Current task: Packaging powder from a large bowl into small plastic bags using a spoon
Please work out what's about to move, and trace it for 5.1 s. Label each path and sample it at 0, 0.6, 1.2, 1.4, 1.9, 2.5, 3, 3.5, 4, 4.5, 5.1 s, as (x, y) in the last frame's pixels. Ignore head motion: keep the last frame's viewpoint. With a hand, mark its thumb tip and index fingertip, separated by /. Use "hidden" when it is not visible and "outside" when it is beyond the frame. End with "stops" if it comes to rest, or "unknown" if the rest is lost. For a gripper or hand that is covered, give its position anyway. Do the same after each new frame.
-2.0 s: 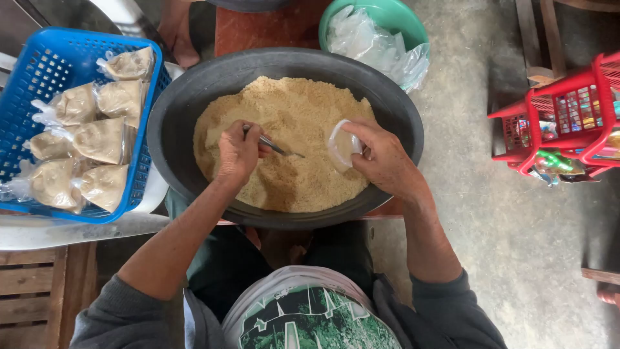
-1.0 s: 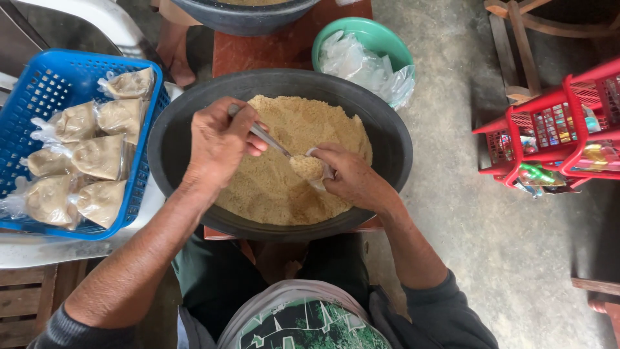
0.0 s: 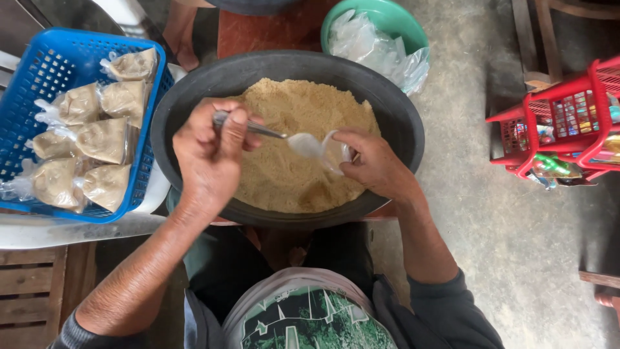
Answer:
metal spoon: (274, 134) (274, 155) (212, 128) (178, 110) (211, 105) hidden hidden hidden hidden hidden hidden
small clear plastic bag: (336, 153) (341, 154) (341, 155) (338, 154) (340, 153) (343, 156) (339, 158) (339, 156) (342, 156) (353, 153) (353, 154)
left hand: (242, 114)/(243, 116) (257, 132)/(257, 137) (167, 107)/(168, 109) (105, 109)/(112, 108) (172, 85)/(173, 91) (212, 101)/(208, 100) (218, 118)/(216, 115) (222, 129)/(220, 127) (227, 138)/(223, 128) (268, 122)/(265, 126) (257, 126)/(256, 129)
right hand: (343, 168)/(332, 136) (350, 165)/(338, 135) (351, 166)/(341, 138) (349, 165)/(339, 137) (351, 166)/(340, 135) (351, 169)/(340, 139) (349, 170)/(336, 141) (350, 169)/(337, 139) (354, 169)/(341, 139) (362, 167)/(350, 135) (363, 168)/(352, 136)

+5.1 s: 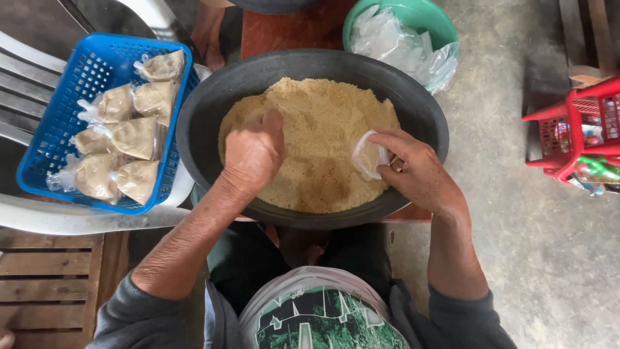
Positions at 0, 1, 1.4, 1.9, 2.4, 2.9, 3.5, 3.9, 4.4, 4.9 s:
metal spoon: hidden (292, 131) (302, 144) (297, 146) (294, 134) (296, 144) (282, 130) (305, 131) (365, 123) (285, 135)
small clear plastic bag: (369, 155) (380, 154) (384, 154) (374, 154) (372, 153) (372, 150) (350, 154) (332, 158) (336, 175) (351, 154)
left hand: (273, 126)/(273, 128) (275, 103)/(275, 107) (295, 120)/(297, 127) (278, 118)/(280, 125) (270, 108)/(272, 115) (280, 119)/(284, 125) (242, 90)/(249, 97) (296, 95)/(298, 103) (390, 142)/(361, 133) (285, 116)/(280, 111)
right hand: (380, 170)/(369, 136) (389, 168)/(379, 136) (394, 167)/(385, 137) (383, 167)/(371, 135) (383, 165)/(370, 135) (382, 164)/(370, 132) (360, 167)/(342, 137) (341, 170)/(322, 142) (342, 175)/(335, 153) (364, 166)/(343, 138)

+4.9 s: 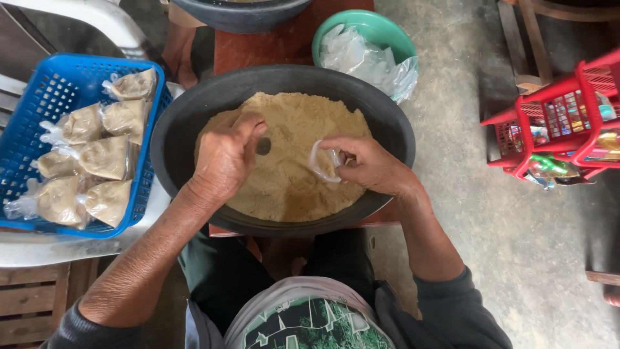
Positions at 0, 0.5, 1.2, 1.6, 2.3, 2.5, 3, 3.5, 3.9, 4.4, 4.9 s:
metal spoon: (263, 145) (256, 150) (248, 157) stops
small clear plastic bag: (326, 161) (319, 171) (308, 176) (307, 178) (314, 154) (316, 143) (315, 160) (300, 194) (308, 211) (304, 215) (307, 201)
left hand: (262, 128)/(257, 122) (263, 153)/(247, 153) (286, 157)/(290, 167) (291, 158)/(296, 168) (302, 152)/(296, 148) (297, 124)/(293, 127) (305, 146)/(308, 143) (280, 167)/(294, 141) (292, 195)/(279, 187) (288, 206)/(287, 205) (284, 187)/(290, 151)
right hand: (340, 172)/(318, 147) (335, 175)/(301, 135) (334, 160)/(328, 141) (323, 161)/(314, 156) (331, 159)/(329, 134) (326, 148)/(323, 120) (323, 173)/(311, 154) (307, 190)/(296, 180) (308, 199)/(302, 205) (303, 203)/(298, 206) (316, 196)/(313, 205)

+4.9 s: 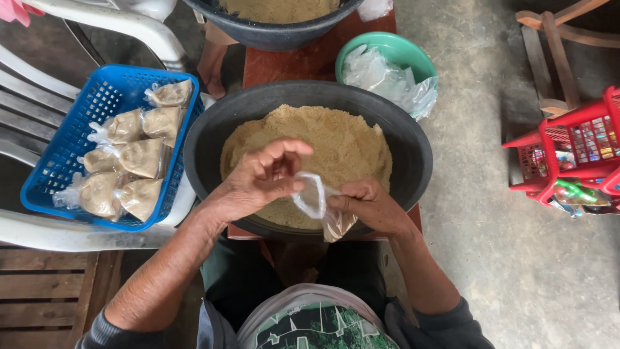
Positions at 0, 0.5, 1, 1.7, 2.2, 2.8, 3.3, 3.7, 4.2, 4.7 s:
small clear plastic bag: (325, 206) (316, 207) (330, 195) (333, 211) (330, 223) (329, 214) (320, 199) (315, 197) (348, 204) (330, 218)
left hand: (305, 189)/(312, 156) (306, 201)/(304, 196) (315, 211)/(295, 193) (297, 204)/(312, 191) (300, 214)/(313, 202) (301, 198)/(293, 196) (297, 193)/(292, 190) (324, 219)/(294, 192) (261, 172)/(264, 163) (303, 218)/(306, 212)
right hand: (332, 202)/(329, 210) (317, 214)/(308, 200) (328, 202)/(321, 191) (322, 211)/(313, 207) (319, 214)/(320, 222) (324, 199)/(316, 204) (329, 194)/(323, 198) (320, 190)/(329, 204) (349, 195)/(339, 195) (328, 208)/(334, 220)

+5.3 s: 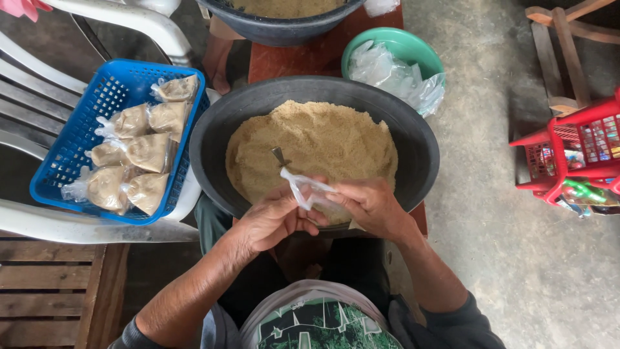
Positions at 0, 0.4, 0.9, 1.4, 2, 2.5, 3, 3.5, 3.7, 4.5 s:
small clear plastic bag: (318, 197) (320, 199) (316, 196) (330, 193) (322, 202) (322, 209) (310, 189) (309, 188) (308, 186) (300, 181)
left hand: (302, 190)/(324, 182) (297, 192)/(292, 189) (301, 193)/(302, 200) (266, 178)/(267, 182) (272, 174)/(277, 169) (290, 195)/(293, 198) (320, 202)/(320, 187) (315, 221)/(317, 182) (310, 174)/(310, 170) (294, 157)/(293, 156)
right hand: (331, 198)/(327, 191) (334, 199)/(331, 190) (332, 206)/(326, 194) (353, 197)/(347, 193) (344, 205)/(347, 209) (351, 207)/(345, 207) (338, 202)/(339, 204) (343, 203)/(338, 197) (336, 204)/(330, 199) (333, 199)/(328, 195)

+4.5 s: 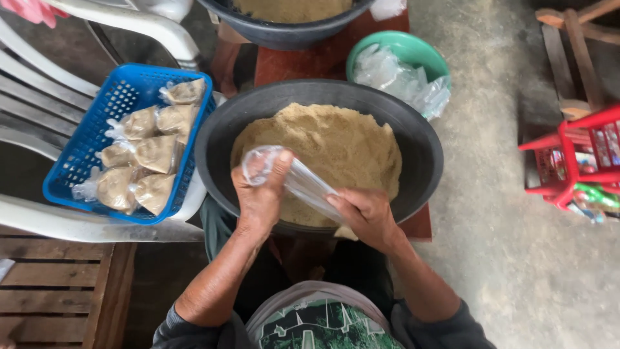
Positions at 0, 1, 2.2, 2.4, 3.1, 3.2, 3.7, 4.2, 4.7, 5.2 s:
small clear plastic bag: (299, 182) (326, 122) (331, 123) (293, 144) (291, 134) (287, 134) (280, 141) (374, 130) (328, 181) (355, 193)
left hand: (293, 158)/(292, 158) (342, 123)/(355, 138) (330, 194)/(325, 176) (325, 190)/(305, 161) (311, 123)/(300, 158) (304, 121)/(299, 156) (329, 184)/(327, 145) (322, 203)/(319, 170) (334, 226)/(335, 201) (337, 194)/(347, 166)
right hand: (333, 200)/(327, 197) (306, 209)/(304, 178) (335, 174)/(315, 162) (321, 187)/(313, 181) (306, 200)/(307, 204) (304, 200)/(304, 201) (306, 196)/(297, 190) (314, 180)/(303, 184) (316, 204)/(311, 173) (334, 200)/(338, 153)

